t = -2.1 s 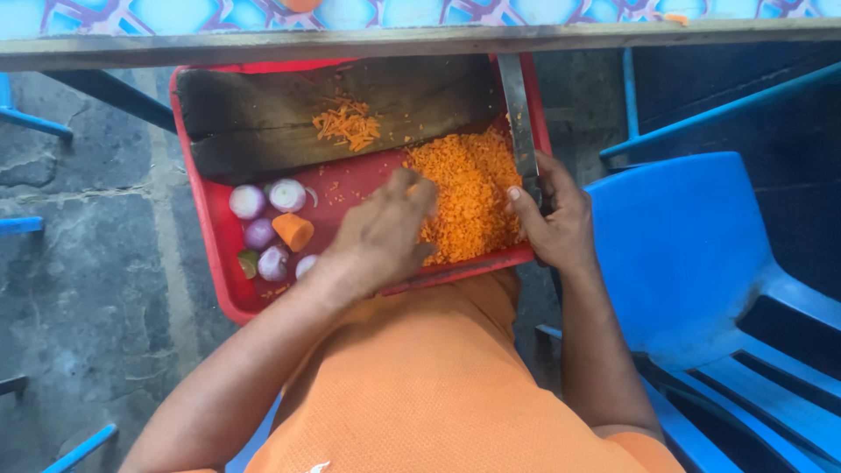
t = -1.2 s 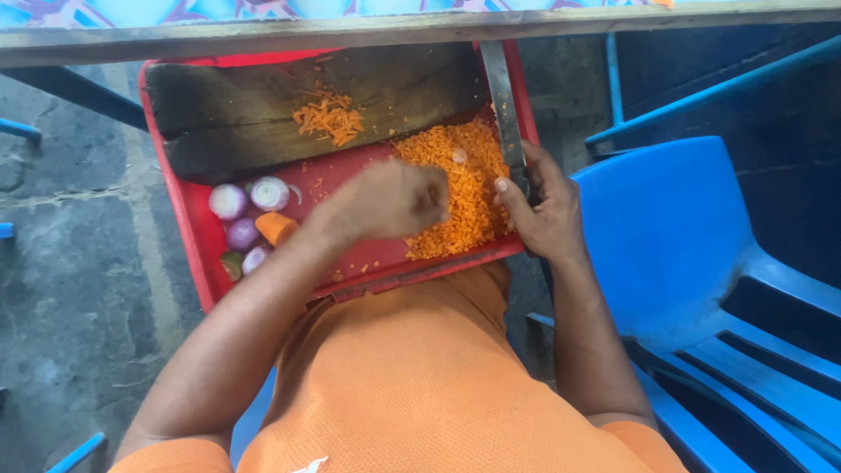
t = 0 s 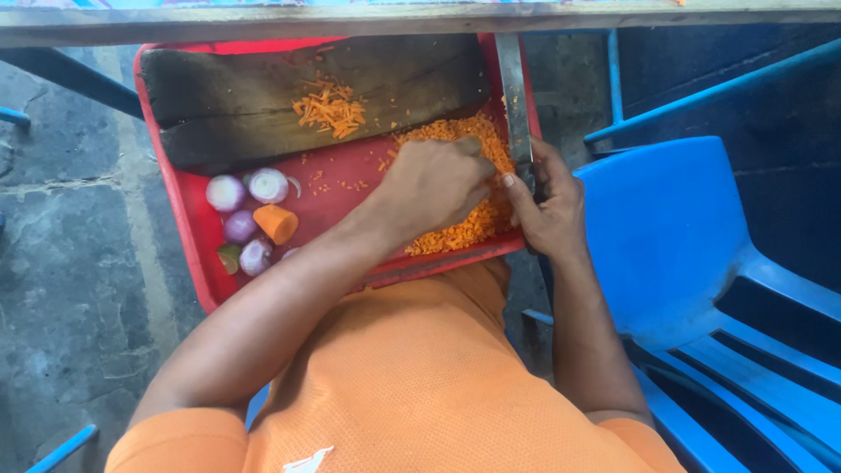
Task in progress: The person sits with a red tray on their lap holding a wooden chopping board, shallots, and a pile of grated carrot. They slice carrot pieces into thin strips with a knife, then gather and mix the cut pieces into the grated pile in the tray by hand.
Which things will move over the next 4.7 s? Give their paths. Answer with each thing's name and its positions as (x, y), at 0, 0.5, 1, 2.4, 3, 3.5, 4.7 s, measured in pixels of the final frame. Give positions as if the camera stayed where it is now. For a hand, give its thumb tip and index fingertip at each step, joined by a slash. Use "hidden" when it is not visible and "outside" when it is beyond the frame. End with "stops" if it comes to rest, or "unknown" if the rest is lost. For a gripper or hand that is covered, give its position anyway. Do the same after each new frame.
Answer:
left hand: (486, 189)/(481, 181) (338, 100)/(332, 94) (477, 192)/(464, 180) (381, 177)/(384, 165) (456, 225)/(474, 206) (463, 223)/(474, 222) (473, 178)/(467, 173)

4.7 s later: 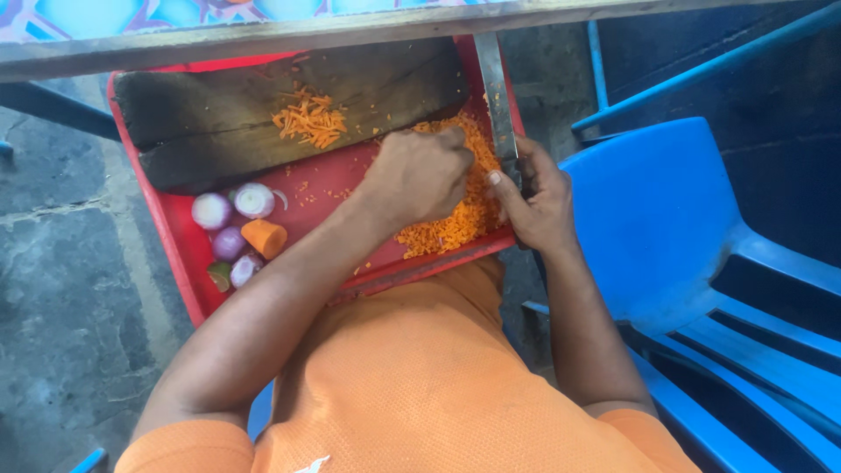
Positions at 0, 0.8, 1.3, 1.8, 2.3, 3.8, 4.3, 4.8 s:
black-handled kitchen knife: (503, 137) (504, 135) (501, 136) (501, 136) (503, 134) (464, 129) (498, 137) (499, 133)
left hand: (461, 177)/(455, 172) (485, 216)/(481, 204) (473, 214)/(469, 200) (444, 181)/(444, 169) (428, 192)/(440, 183) (394, 186)/(392, 169) (367, 161)/(360, 152) (418, 237)/(402, 193)
right hand: (492, 175)/(504, 136) (494, 170)/(505, 131) (492, 171)/(502, 135) (492, 174)/(501, 139) (495, 170)/(501, 135) (462, 167)/(469, 130) (498, 174)/(502, 142) (499, 171)/(503, 139)

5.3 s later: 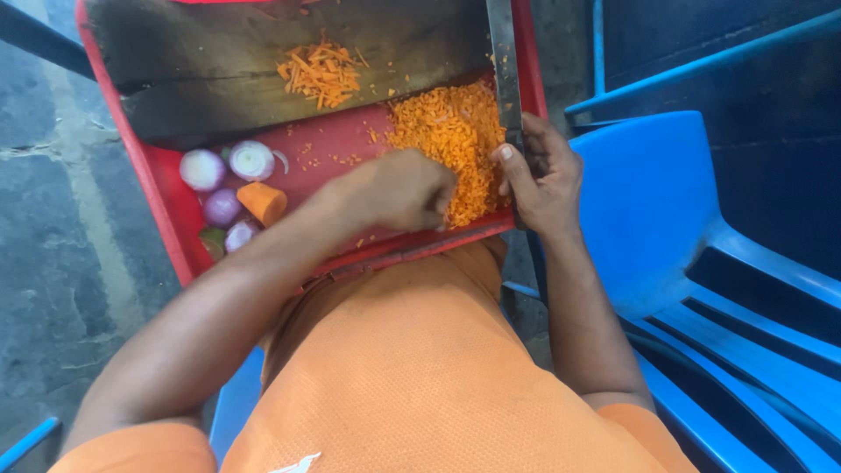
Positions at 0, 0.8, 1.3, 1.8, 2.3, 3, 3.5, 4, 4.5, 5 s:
black-handled kitchen knife: (510, 110) (508, 110) (412, 94) (383, 94) (373, 100) (367, 95) (362, 100) (358, 97) stops
small bunch of carrot strips: (319, 74) (319, 74) (338, 78) (336, 81) (337, 87) (338, 84) (351, 79) (351, 77) (340, 83) (352, 77)
left hand: (445, 222)/(436, 199) (452, 126)/(448, 111) (331, 60)/(330, 35) (356, 107)/(347, 45) (350, 97)/(343, 65) (349, 101)/(342, 70) (336, 97)/(333, 78) (337, 97)/(333, 73) (345, 104)/(333, 60) (336, 89)/(335, 77)
right hand: (504, 149)/(513, 117) (500, 149)/(516, 101) (428, 148)/(436, 117) (399, 157)/(418, 131) (397, 159)/(413, 143) (390, 142)/(400, 120) (386, 148)/(393, 124) (376, 144)/(391, 124) (382, 142)/(395, 117) (372, 144)/(387, 115)

